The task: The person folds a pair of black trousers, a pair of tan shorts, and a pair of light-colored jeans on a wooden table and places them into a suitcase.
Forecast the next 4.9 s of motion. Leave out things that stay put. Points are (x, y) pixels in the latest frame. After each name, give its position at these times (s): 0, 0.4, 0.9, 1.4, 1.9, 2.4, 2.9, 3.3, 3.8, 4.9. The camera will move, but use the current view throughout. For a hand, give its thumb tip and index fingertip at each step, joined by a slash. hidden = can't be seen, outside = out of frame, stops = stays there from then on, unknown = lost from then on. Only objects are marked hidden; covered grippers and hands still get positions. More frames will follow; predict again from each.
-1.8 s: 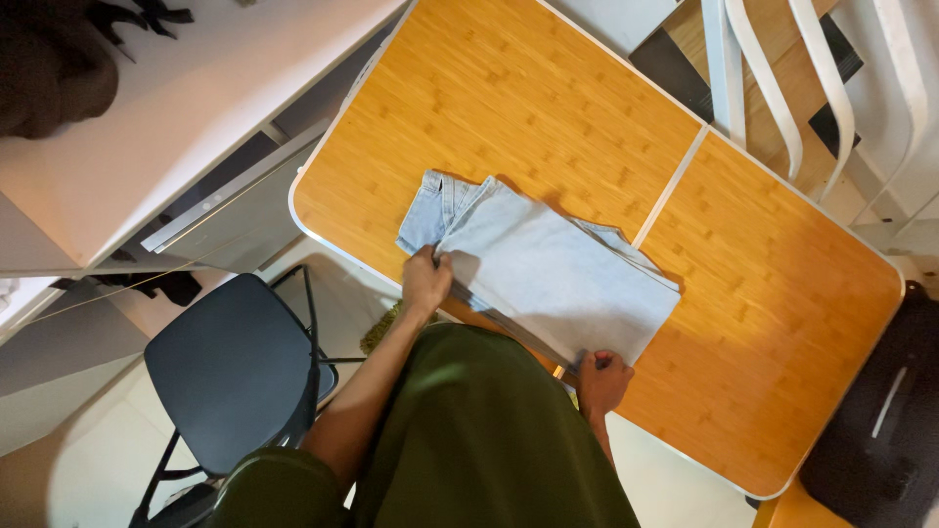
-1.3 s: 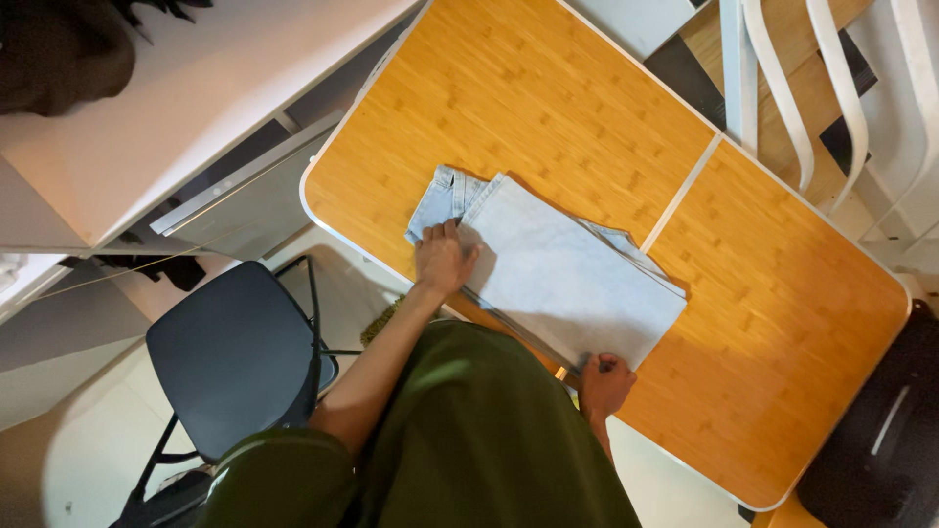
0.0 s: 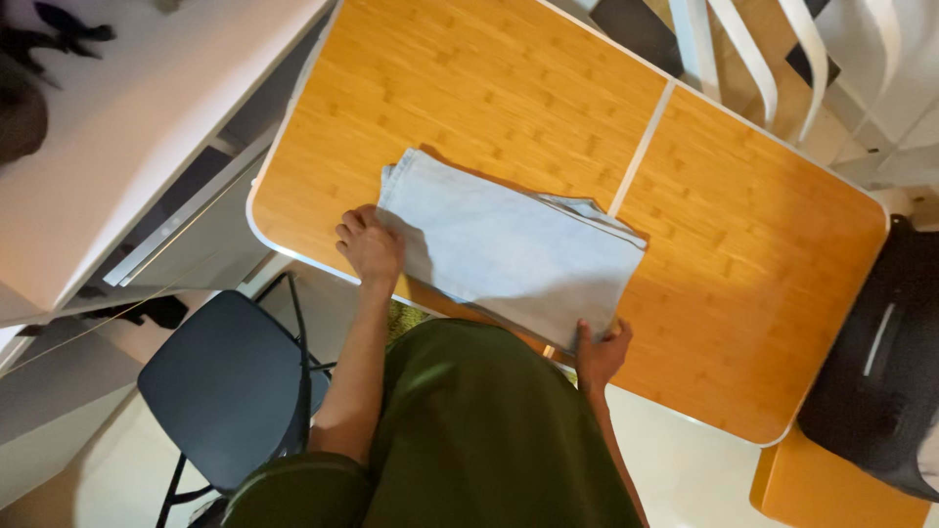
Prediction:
light blue jeans: (509, 249) (513, 252) (516, 256) (569, 276) (644, 283) (654, 276) (664, 282) (661, 292) (657, 281) (648, 294)
left hand: (395, 233)/(371, 211) (392, 223)/(375, 212) (396, 237)/(379, 225) (470, 211)/(469, 185) (653, 220)/(664, 202) (561, 386)/(575, 370) (571, 377)/(585, 365) (585, 370)/(588, 355) (591, 325)/(585, 314) (581, 326)/(557, 293)
right hand: (584, 324)/(616, 321) (606, 324)/(600, 331) (620, 323)/(619, 324) (620, 369)/(618, 373) (576, 409)/(573, 408) (629, 412)/(630, 391) (651, 427)/(663, 389) (653, 425)/(657, 406) (666, 372)/(669, 366) (660, 401)/(657, 373)

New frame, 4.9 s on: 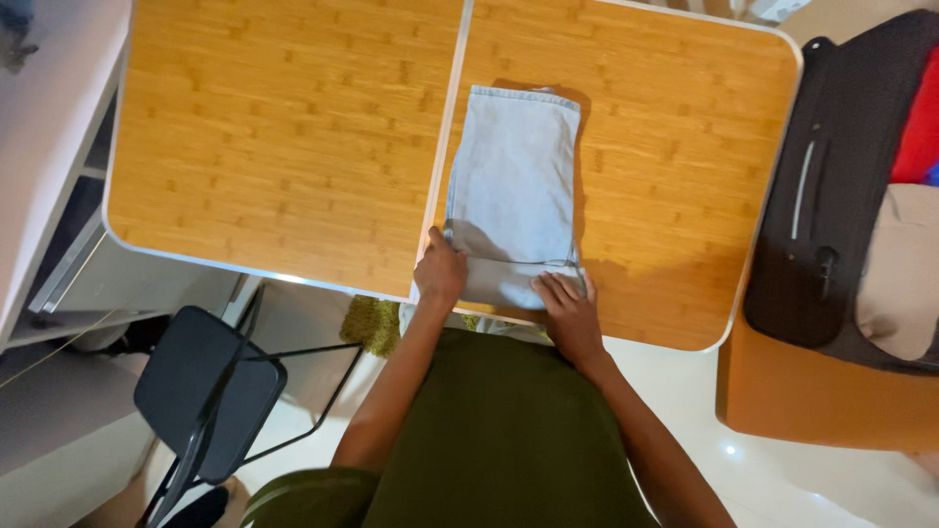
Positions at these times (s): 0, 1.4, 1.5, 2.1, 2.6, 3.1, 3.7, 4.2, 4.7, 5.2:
light blue jeans: (515, 202) (512, 205) (516, 208) (512, 205) (514, 235) (500, 250) (505, 241) (505, 243) (495, 258) (494, 258)
left hand: (463, 258)/(431, 233) (486, 224)/(438, 209) (487, 226)/(435, 210) (476, 223)/(437, 219) (481, 278)/(469, 254) (479, 290)/(451, 261) (484, 242)/(440, 234) (481, 240)/(441, 239) (463, 252)/(431, 253) (479, 288)/(448, 247)
right hand: (555, 308)/(538, 281) (558, 239)/(579, 241) (556, 242)/(586, 239) (501, 287)/(499, 246) (530, 307)/(520, 262) (520, 297)/(525, 269) (503, 303)/(502, 242) (514, 290)/(513, 240) (514, 300)/(515, 261) (509, 286)/(517, 253)

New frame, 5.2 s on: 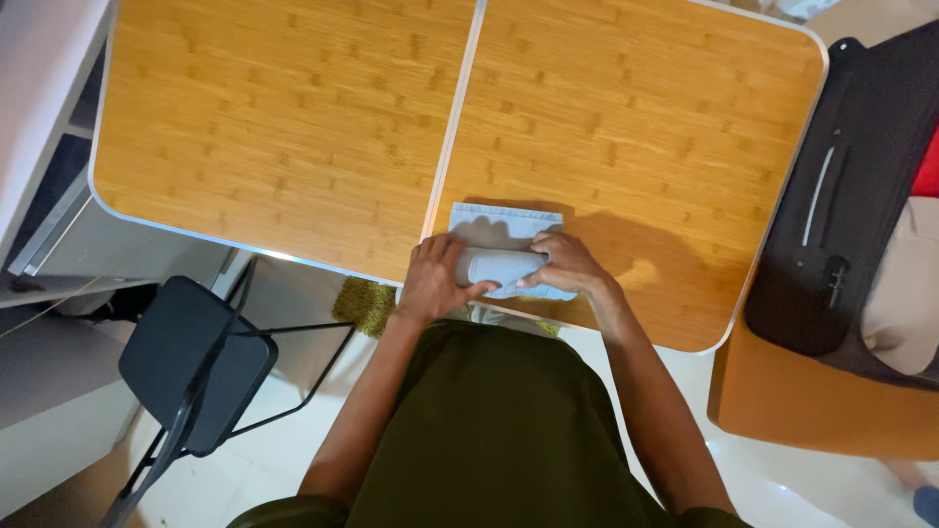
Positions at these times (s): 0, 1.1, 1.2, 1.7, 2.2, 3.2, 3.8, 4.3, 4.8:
light blue jeans: (508, 258) (505, 234) (505, 238) (512, 257) (503, 279) (600, 231) outside outside outside
left hand: (493, 289)/(462, 245) (471, 195)/(457, 200) (468, 195)/(459, 202) (491, 257)/(474, 228) (481, 305)/(463, 250) (595, 274)/(597, 226) outside outside/(890, 128) outside
right hand: (522, 288)/(530, 254) (526, 203)/(535, 201) (531, 208)/(538, 207) (542, 227)/(581, 222) (514, 259)/(530, 263) (604, 266)/(615, 245) outside outside outside

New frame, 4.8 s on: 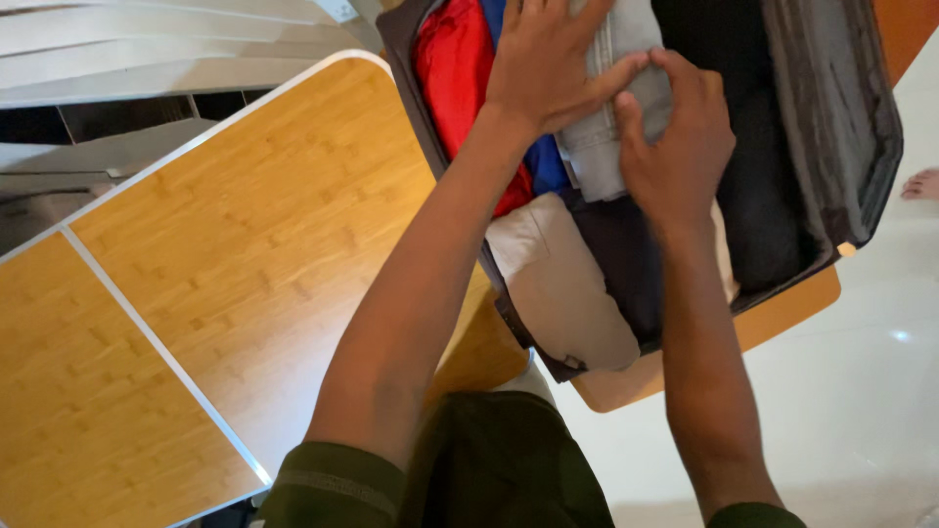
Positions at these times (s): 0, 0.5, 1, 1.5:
left hand: (644, 54)/outside (641, 52)/outside (632, 54)/outside (601, 84)/(578, 53)
right hand: (626, 98)/(666, 50) (554, 154)/(655, 61) (563, 145)/(652, 69) (570, 126)/(648, 49)

